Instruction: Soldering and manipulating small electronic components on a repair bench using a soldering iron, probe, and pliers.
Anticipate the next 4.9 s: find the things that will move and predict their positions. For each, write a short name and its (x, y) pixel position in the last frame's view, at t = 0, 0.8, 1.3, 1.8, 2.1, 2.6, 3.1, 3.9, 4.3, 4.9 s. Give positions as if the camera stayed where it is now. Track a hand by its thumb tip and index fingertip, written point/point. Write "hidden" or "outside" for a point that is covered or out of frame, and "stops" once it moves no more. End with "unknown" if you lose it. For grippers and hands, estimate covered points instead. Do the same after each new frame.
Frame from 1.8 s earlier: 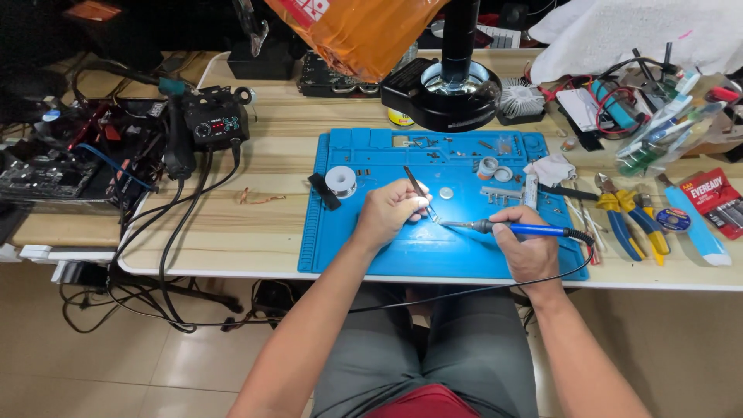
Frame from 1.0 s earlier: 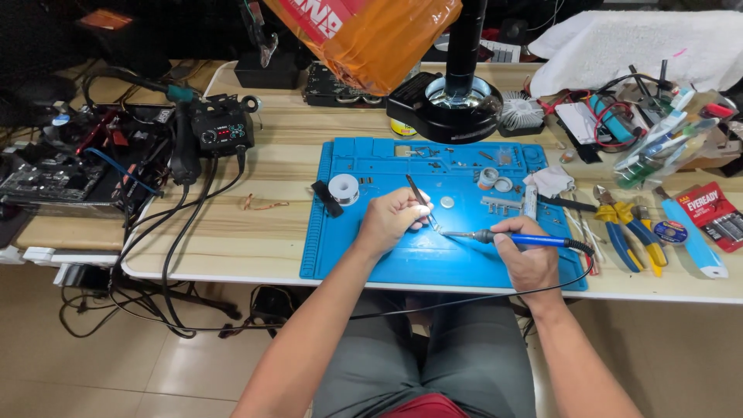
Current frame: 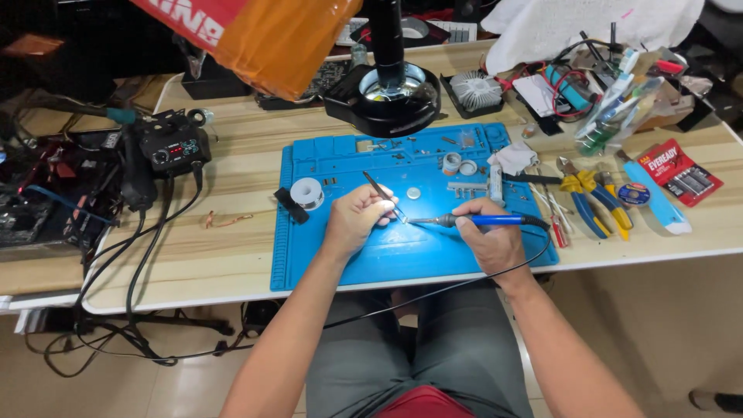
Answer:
blue soldering iron: (474, 219) (470, 220) (470, 219) (472, 220) (470, 219) (471, 219) (546, 265) outside outside (545, 300)
right hand: (461, 218)/(456, 211) (457, 220)/(453, 215) (457, 220)/(452, 214) (458, 218)/(453, 214) (457, 219)/(453, 214) (459, 219)/(454, 214) (527, 254)/(529, 241) (564, 407)/(567, 398) outside (525, 302)/(530, 277)

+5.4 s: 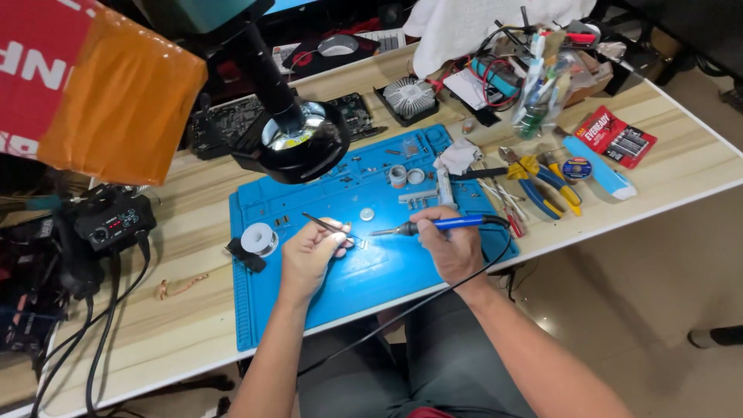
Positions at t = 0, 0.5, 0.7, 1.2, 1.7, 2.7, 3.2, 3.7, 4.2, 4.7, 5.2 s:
blue soldering iron: (434, 225) (424, 233) stops
right hand: (422, 225)/(414, 220) (410, 231)/(404, 226) (410, 232)/(403, 227) (409, 233)/(402, 231) (408, 234)/(402, 232) (411, 233)/(403, 228) (411, 234)/(404, 229) (412, 233)/(404, 228) (411, 233)/(403, 228) stops

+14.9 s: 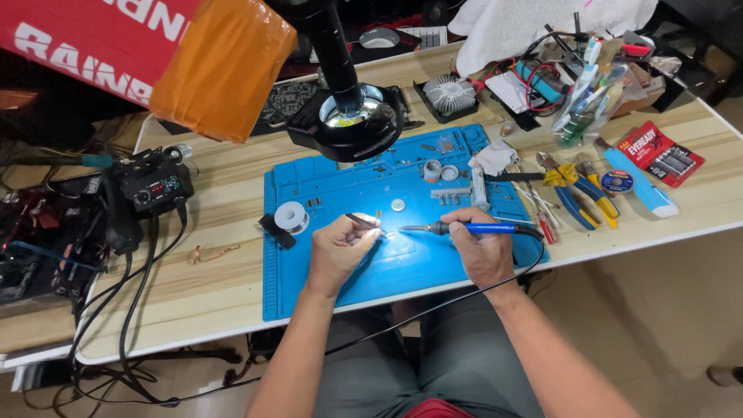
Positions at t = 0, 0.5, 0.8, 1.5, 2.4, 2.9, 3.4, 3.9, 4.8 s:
blue soldering iron: (467, 228) (457, 231) stops
right hand: (456, 224)/(444, 217) (442, 226)/(433, 220) stops

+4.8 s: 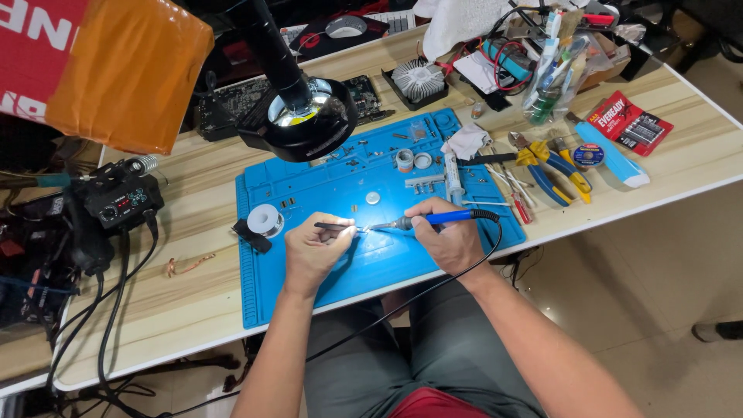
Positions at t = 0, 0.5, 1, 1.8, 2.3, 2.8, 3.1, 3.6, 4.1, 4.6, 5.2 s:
blue soldering iron: (430, 218) (428, 218) (432, 222) (433, 222) (433, 222) (432, 220) (440, 217) (472, 278) (461, 315) (310, 316) (77, 352)
black tweezers: (337, 226) (337, 227) (337, 227) (337, 227) (337, 227) (337, 226) (337, 227) (319, 227) (198, 274) (172, 286) (172, 286)
left hand: (351, 229)/(348, 221) (351, 228)/(348, 221) (351, 228)/(347, 222) (351, 229)/(347, 222) (351, 228)/(347, 222) (351, 228)/(347, 221) (350, 227)/(346, 219) (342, 231)/(337, 219) (221, 278)/(200, 303) (332, 393)/(313, 335) (81, 391)/(64, 361)
right hand: (416, 217)/(407, 213) (415, 217)/(406, 213) (419, 217)/(408, 214) (422, 219)/(410, 215) (421, 218)/(410, 215) (420, 217)/(408, 213) (428, 210)/(415, 204) (465, 288)/(468, 263) (453, 322)/(451, 300) (329, 331)/(305, 298) (362, 377)/(338, 356)

